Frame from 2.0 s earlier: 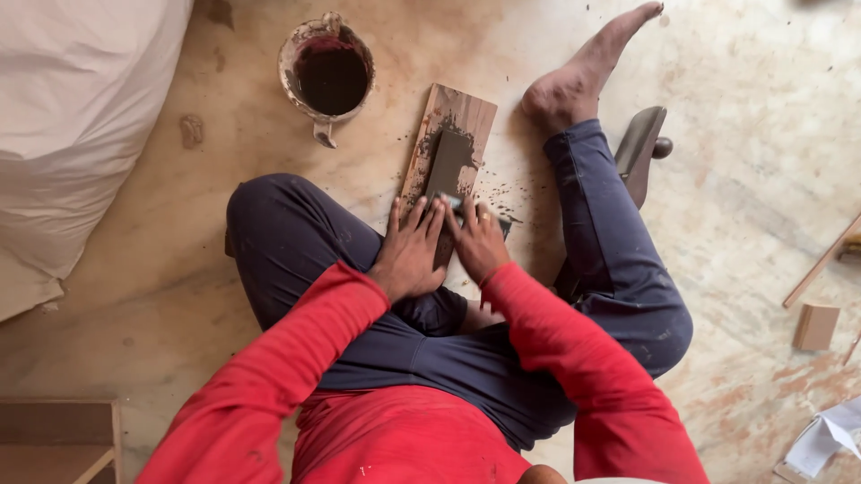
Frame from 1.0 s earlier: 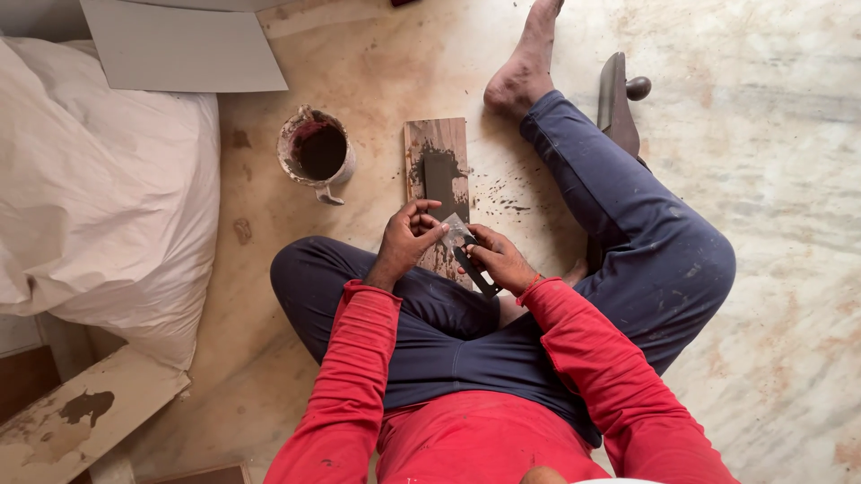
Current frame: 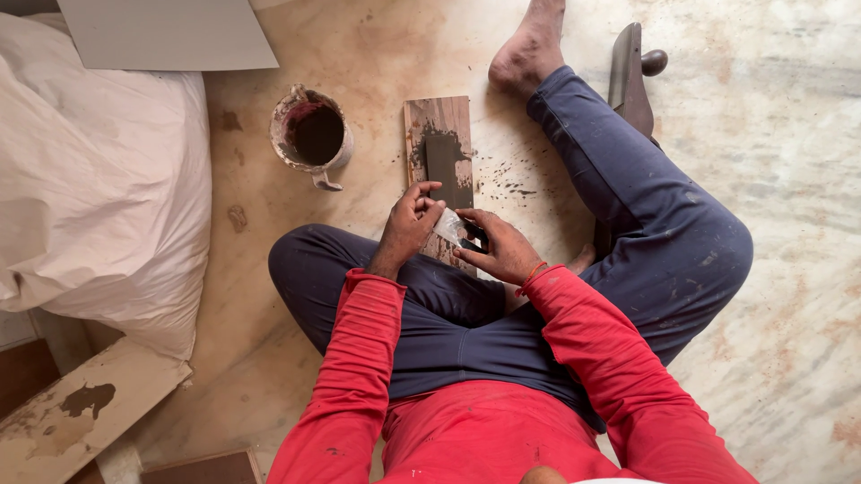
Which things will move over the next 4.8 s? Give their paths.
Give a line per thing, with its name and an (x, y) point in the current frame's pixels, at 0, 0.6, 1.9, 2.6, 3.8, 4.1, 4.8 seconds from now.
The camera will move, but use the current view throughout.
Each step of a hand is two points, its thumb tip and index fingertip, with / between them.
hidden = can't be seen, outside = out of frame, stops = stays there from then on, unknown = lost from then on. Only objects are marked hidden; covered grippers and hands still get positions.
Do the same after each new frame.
slotted steel hand-plane blade: (465, 237) (451, 215) (442, 149) (446, 156) (459, 211) (466, 187) (453, 133)
left hand: (440, 205)/(437, 185) (422, 204)/(419, 186) (487, 183)/(447, 151) (441, 177)/(408, 140) (449, 225)/(426, 184) (471, 228)/(442, 172) (450, 171)/(437, 120)
right hand: (457, 254)/(460, 211) (449, 232)/(443, 200) (439, 160)/(424, 146) (452, 154)/(452, 145) (462, 222)/(441, 192) (467, 197)/(448, 173) (463, 143)/(440, 116)

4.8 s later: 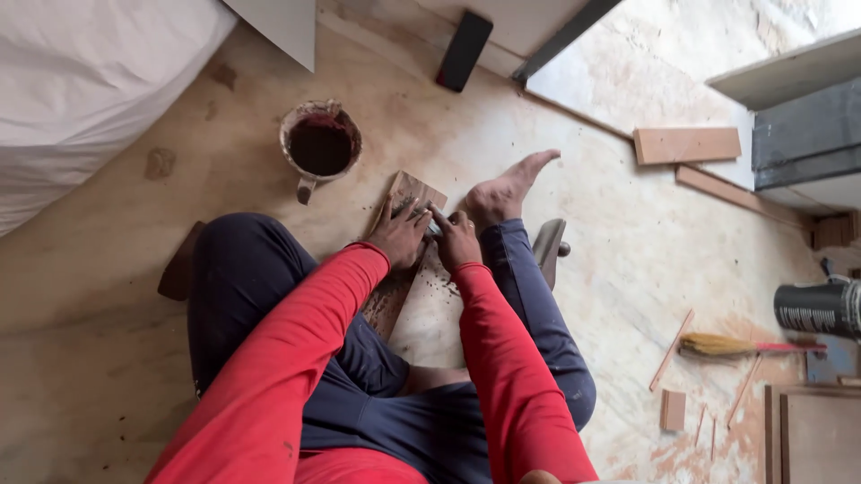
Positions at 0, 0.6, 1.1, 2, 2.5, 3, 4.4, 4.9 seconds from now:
slotted steel hand-plane blade: (435, 223) (418, 284) (421, 267) (455, 220) (405, 289) (408, 284) (431, 302) (420, 302)
left hand: (416, 251)/(429, 207) (400, 271)/(400, 251) (404, 316)/(406, 277) (433, 246)/(444, 213) (388, 264)/(382, 253) (389, 268)/(380, 247) (416, 287)/(414, 231) (405, 266)/(406, 243)
right hand: (436, 235)/(431, 205) (402, 295)/(418, 265) (407, 279)/(402, 253) (444, 228)/(442, 211) (405, 309)/(412, 270) (408, 302)/(408, 267) (440, 295)/(431, 273) (426, 296)/(418, 277)

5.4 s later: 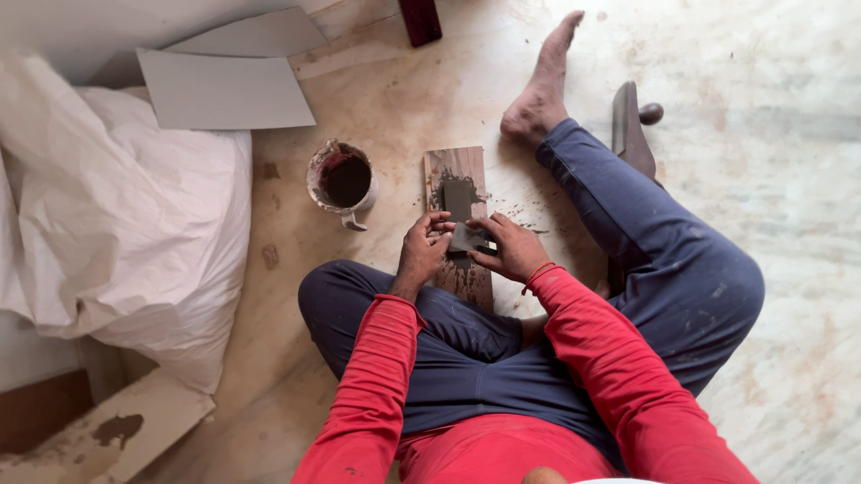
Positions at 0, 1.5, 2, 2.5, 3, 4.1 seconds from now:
slotted steel hand-plane blade: (479, 242) (462, 207) (475, 255) (500, 244) (497, 234) (482, 263)
left hand: (449, 234)/(445, 215) (456, 219)/(436, 178) (456, 236)/(449, 227) (479, 269)/(463, 229) (480, 266)/(464, 217) (461, 254)/(459, 231)
right hand: (470, 256)/(470, 225) (467, 210)/(464, 203) (481, 271)/(460, 241) (486, 255)/(468, 236) (486, 238)/(469, 224) (485, 287)/(485, 254)

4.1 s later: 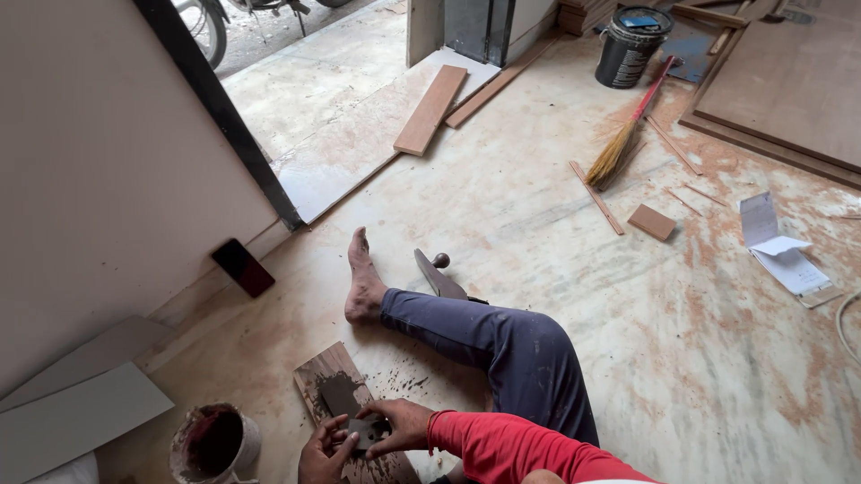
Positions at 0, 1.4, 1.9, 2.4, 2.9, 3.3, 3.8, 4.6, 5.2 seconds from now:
slotted steel hand-plane blade: (371, 430) (365, 427) (352, 404) (358, 419) (341, 392) (360, 436) (362, 422) (365, 409) (377, 410)
left hand: (354, 436)/(344, 416) (332, 425)/(325, 413) (385, 437)/(349, 407) (397, 452)/(351, 421) (332, 409)/(296, 390) (344, 430)/(334, 421) (361, 435)/(320, 414) (383, 457)/(346, 417) (338, 429)/(291, 416)
right hand: (372, 448)/(362, 418) (370, 443)/(354, 418) (349, 411)/(330, 401) (357, 424)/(336, 418) (346, 384)/(350, 388) (360, 455)/(331, 425) (368, 439)/(342, 423) (371, 415)/(350, 415) (373, 405)/(356, 395)

